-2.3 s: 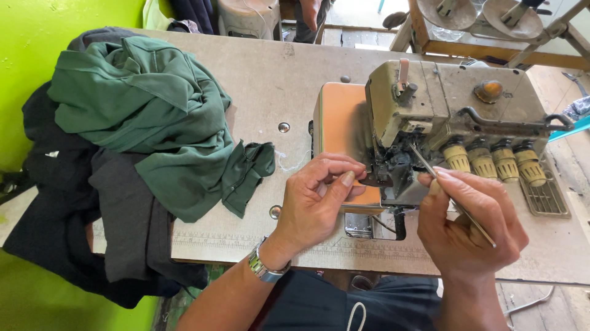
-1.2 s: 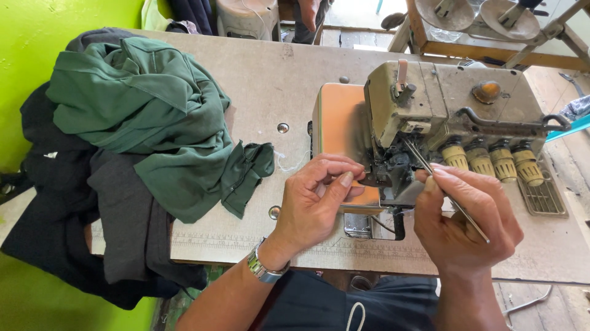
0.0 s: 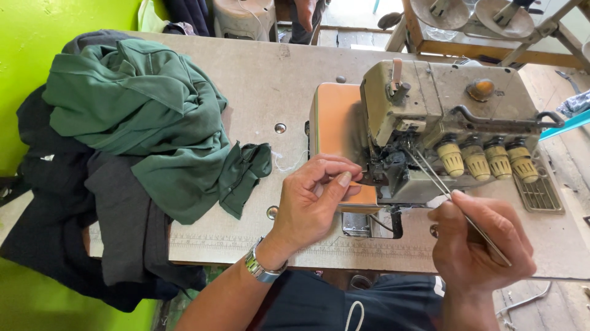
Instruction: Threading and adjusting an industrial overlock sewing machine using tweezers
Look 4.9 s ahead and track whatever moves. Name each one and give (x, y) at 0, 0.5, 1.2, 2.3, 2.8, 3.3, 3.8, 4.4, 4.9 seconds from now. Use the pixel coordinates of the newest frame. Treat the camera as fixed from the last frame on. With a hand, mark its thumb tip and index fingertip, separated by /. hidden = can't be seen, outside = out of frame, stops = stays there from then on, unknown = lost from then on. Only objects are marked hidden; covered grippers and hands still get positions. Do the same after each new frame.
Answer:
metal tweezers: (456, 202) (416, 205) (418, 202) (421, 183) (425, 180) (444, 190) (431, 213) (440, 235) outside
left hand: (349, 177)/(360, 174) (352, 179)/(362, 175) (371, 153)/(371, 140) (375, 154)/(374, 146) (364, 158)/(363, 149) (385, 146)/(386, 157) (357, 223)/(355, 228) (353, 262)/(348, 262) outside
right hand: (449, 202)/(459, 196) (448, 240)/(428, 209) (420, 217)/(411, 196) (430, 189)/(427, 173) (447, 194)/(431, 182) (460, 200)/(449, 186) (418, 223)/(406, 205) (420, 246)/(407, 226) (375, 312)/(370, 302)

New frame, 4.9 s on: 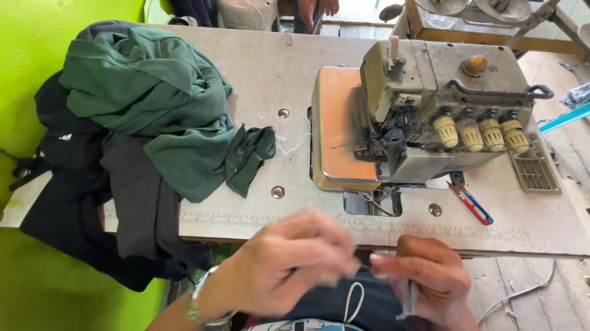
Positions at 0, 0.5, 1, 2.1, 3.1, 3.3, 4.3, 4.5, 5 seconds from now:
metal tweezers: (411, 296) (420, 265) (426, 243) (394, 221) (446, 167) (443, 164) (430, 190) (432, 200) (445, 189)
left hand: (337, 277)/(353, 282) (408, 299)/(420, 305) (364, 195)/(374, 196) (366, 188)/(374, 190) (372, 181)/(380, 151) (366, 168)/(376, 152) (373, 140)/(376, 129) (375, 145)/(376, 136) (362, 150)/(376, 131)
right hand: (373, 261)/(369, 253) outside (431, 264)/(417, 242) (397, 228)/(396, 214) (444, 157)/(445, 163) (436, 155)/(441, 161) (439, 199)/(447, 199) (437, 201)/(445, 209) (454, 196)/(459, 200)

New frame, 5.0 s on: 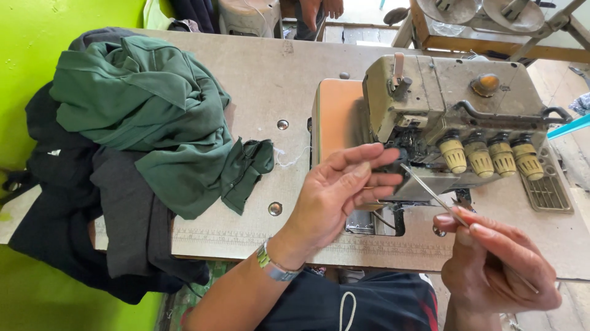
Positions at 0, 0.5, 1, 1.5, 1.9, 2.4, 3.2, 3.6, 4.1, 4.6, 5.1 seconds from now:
metal tweezers: (456, 217) (450, 194) (449, 192) (446, 190) (446, 187) stops
left hand: (368, 172)/(383, 152) (357, 176)/(360, 157) (372, 178)/(385, 178) (373, 179)/(385, 181) (375, 179)/(387, 179) (383, 179)/(389, 177) (389, 176)/(392, 177) stops
right hand: (466, 225)/(472, 230) (449, 193)/(455, 199) (446, 186)/(451, 193) (442, 184)/(448, 192) (443, 181)/(448, 189) (440, 176)/(445, 184) (441, 175)/(441, 183) (441, 172)/(441, 181) (438, 173)/(441, 180) (436, 176)/(441, 186) (441, 172)/(439, 181)

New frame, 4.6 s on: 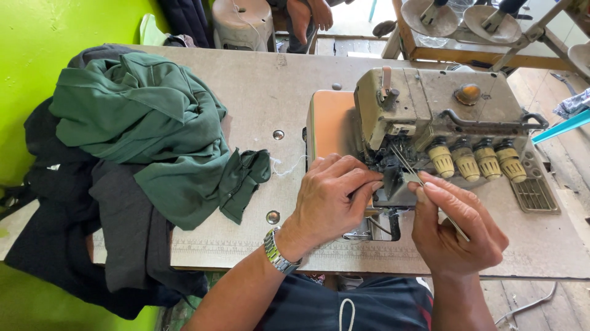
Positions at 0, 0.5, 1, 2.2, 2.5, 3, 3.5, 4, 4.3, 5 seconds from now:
metal tweezers: (428, 190) (429, 188) (428, 189) (414, 185) (413, 185) (428, 192) (425, 190) (430, 191) (432, 187) (441, 200)
right hand: (422, 182)/(427, 191) (426, 178)/(424, 187) (425, 176)/(423, 186) (411, 179)/(407, 185) (407, 179)/(408, 184) (419, 184)/(428, 192) (422, 179)/(423, 188) (428, 177)/(426, 187) (428, 174)/(427, 183) (433, 201)/(443, 199)

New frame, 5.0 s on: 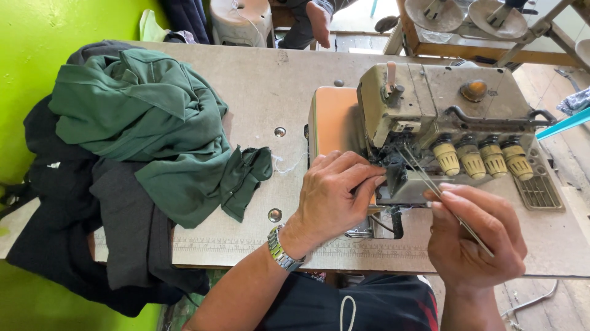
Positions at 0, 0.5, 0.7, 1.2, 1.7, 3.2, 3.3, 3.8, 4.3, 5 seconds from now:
metal tweezers: (445, 200) (430, 201) (414, 206) (407, 193) (406, 187) (399, 182) (398, 187) (402, 201) (391, 200) (393, 191)
right hand: (437, 200)/(447, 198) (451, 236)/(446, 212) (430, 234)/(429, 214) (413, 210)/(414, 191) (411, 206)/(412, 186) (412, 207)/(408, 186) (410, 209)/(405, 187) (408, 226)/(394, 191) (409, 212)/(387, 190) (402, 198)/(380, 188)

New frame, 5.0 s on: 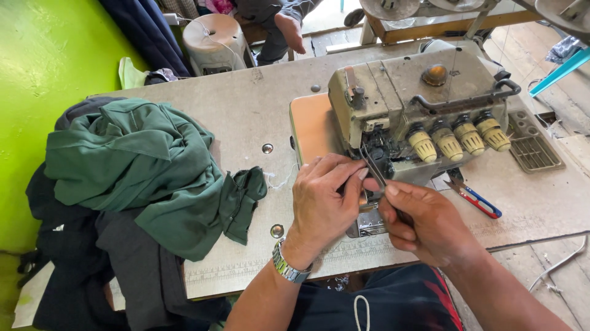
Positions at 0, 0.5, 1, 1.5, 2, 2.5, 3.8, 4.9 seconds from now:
metal tweezers: (382, 181) (382, 174) (380, 172) (377, 171) (378, 178) (394, 176) (387, 170) (385, 169)
right hand: (391, 187)/(369, 181) (391, 182)/(372, 175) (389, 176)/(370, 186) (382, 176)/(369, 196) (385, 189)/(369, 175) (396, 190)/(394, 177) (392, 178)/(388, 163) (394, 178)/(388, 163)

